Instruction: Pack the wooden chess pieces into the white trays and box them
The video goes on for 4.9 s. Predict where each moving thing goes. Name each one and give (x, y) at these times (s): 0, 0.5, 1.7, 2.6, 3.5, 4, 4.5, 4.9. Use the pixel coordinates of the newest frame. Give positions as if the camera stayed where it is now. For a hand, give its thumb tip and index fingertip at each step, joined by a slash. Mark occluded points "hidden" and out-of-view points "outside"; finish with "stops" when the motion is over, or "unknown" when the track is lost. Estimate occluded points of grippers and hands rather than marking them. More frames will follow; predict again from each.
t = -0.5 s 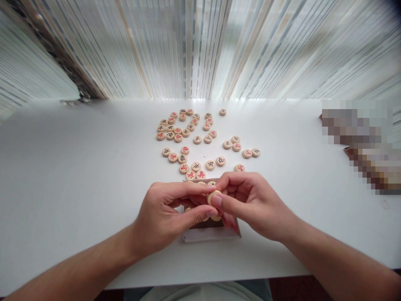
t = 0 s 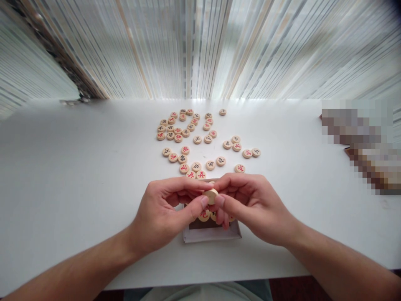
wooden chess piece with black 卒: (212, 196) (211, 194) (211, 194) (195, 235) (189, 232) stops
left hand: (210, 200)/(218, 190) (212, 198)/(218, 186) (213, 201)/(207, 188) (200, 179)/(199, 182) stops
right hand: (204, 212)/(206, 201) (206, 225)/(205, 197) (210, 199)/(205, 190) (196, 240)/(193, 235) (194, 246)/(194, 238) (190, 251)/(200, 249) (189, 251)/(200, 255) (187, 250)/(201, 258)

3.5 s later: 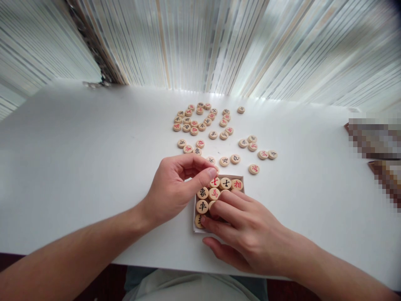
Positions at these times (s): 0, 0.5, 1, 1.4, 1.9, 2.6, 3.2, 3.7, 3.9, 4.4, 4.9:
wooden chess piece with black 卒: (273, 155) (273, 155) (273, 155) (273, 155) (273, 155) (274, 152) (252, 165) (224, 178) (226, 179) (231, 186) (232, 181)
left hand: (218, 171)/(217, 174) (219, 171)/(219, 174) (220, 172)/(218, 176) (220, 172)/(219, 175) (213, 162)/(212, 166) (211, 166)/(209, 167) (220, 171)/(222, 173) (225, 182)/(221, 179) (226, 187)/(224, 183) (228, 192)/(232, 187) (227, 186)/(229, 175)
right hand: (205, 235)/(204, 228) (200, 239)/(209, 239) (199, 239)/(208, 245) (197, 238)/(209, 248) (238, 193)/(232, 194) (267, 157)/(268, 153) (242, 175)/(239, 162) (226, 189)/(221, 168) (226, 189)/(224, 177) (225, 191)/(223, 183) (228, 185)/(227, 168)

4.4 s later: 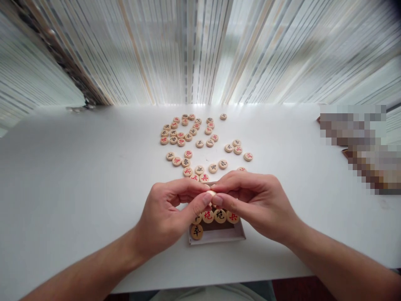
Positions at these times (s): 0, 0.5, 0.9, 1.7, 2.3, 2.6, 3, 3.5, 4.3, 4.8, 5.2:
wooden chess piece with black 卒: (212, 198) (212, 193) (214, 193) (219, 206) (219, 209) (220, 210) (217, 209) (217, 208) (218, 198) (215, 192) (215, 191)
left hand: (215, 202)/(218, 196) (213, 196)/(213, 185) (221, 205)/(219, 188) (218, 215)/(218, 209) (218, 218)/(219, 206) (221, 221)/(224, 212) (221, 219)/(222, 208) (221, 219)/(224, 207) (212, 207)/(221, 191) (209, 200)/(217, 186) (211, 199)/(214, 184)
right hand: (210, 203)/(208, 195) (213, 196)/(210, 179) (215, 203)/(209, 180) (210, 219)/(217, 206) (218, 244)/(220, 208) (214, 235)/(222, 214) (215, 222)/(216, 209) (215, 218)/(218, 210) (216, 225)/(213, 192) (214, 210)/(212, 183) (216, 213)/(217, 184)

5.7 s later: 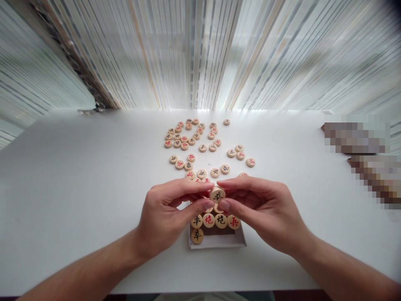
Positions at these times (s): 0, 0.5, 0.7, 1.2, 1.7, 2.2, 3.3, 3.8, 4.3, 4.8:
wooden chess piece with black 卒: (217, 196) (216, 193) (215, 195) (218, 201) (221, 211) (222, 207) (216, 200) (219, 205) (202, 238) (197, 239)
left hand: (213, 204)/(215, 188) (216, 204)/(219, 188) (215, 199)/(221, 194) (220, 212)/(227, 193) (222, 218)/(235, 203) (220, 217)/(232, 197) (211, 205)/(217, 199) (208, 202)/(216, 201) (197, 191)/(209, 189) (198, 192)/(211, 192)
right hand: (219, 211)/(218, 186) (223, 200)/(215, 185) (217, 209)/(215, 195) (217, 220)/(215, 203) (213, 217)/(225, 215) (211, 235)/(222, 210) (216, 213)/(215, 201) (214, 222)/(214, 202) (208, 241)/(197, 238) (203, 241)/(196, 241)

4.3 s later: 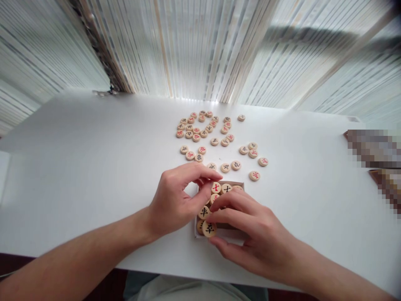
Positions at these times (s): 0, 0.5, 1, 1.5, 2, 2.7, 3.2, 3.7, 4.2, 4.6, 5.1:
wooden chess piece with red 兵: (208, 173) (208, 173) (208, 173) (208, 173) (208, 173) (208, 173) (208, 173) (208, 173) (206, 171) (206, 167) (228, 183)
left hand: (208, 182)/(222, 181) (209, 183)/(224, 185) (209, 182)/(224, 185) (208, 178)/(220, 176) (199, 160)/(204, 160) (199, 163)/(206, 162) (200, 168)/(207, 166) (203, 173)/(209, 173) (204, 173)/(208, 173) (204, 170)/(211, 161) (224, 192)/(236, 176)
right hand: (215, 232)/(205, 228) (210, 232)/(203, 231) (212, 236)/(203, 236) (234, 208)/(225, 208) (269, 149)/(262, 150) (254, 158)/(248, 157) (236, 185)/(223, 175) (237, 180)/(227, 173) (239, 178)/(229, 172) (239, 178)/(230, 173) (230, 191)/(227, 187)

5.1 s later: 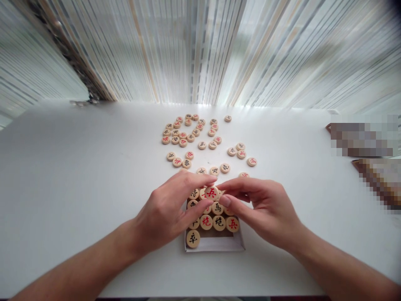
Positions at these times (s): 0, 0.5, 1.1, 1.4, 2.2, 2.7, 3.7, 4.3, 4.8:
wooden chess piece with red 兵: (212, 193) (217, 200) (219, 200) (219, 200) (222, 200) (220, 208) (222, 207) (218, 197) (218, 195)
left hand: (211, 200)/(220, 184) (217, 206)/(221, 193) (218, 204)/(228, 197) (219, 206)/(230, 190) (216, 207)/(225, 194) (222, 217)/(229, 208) (218, 213)/(227, 207) (215, 207)/(217, 195) (220, 207)/(220, 188)
right hand: (216, 199)/(215, 194) (215, 212)/(214, 196) (214, 210)/(213, 199) (217, 203)/(209, 189) (213, 224)/(208, 187) (214, 213)/(205, 207) (214, 220)/(206, 212) (222, 204)/(214, 189) (220, 205)/(211, 187)

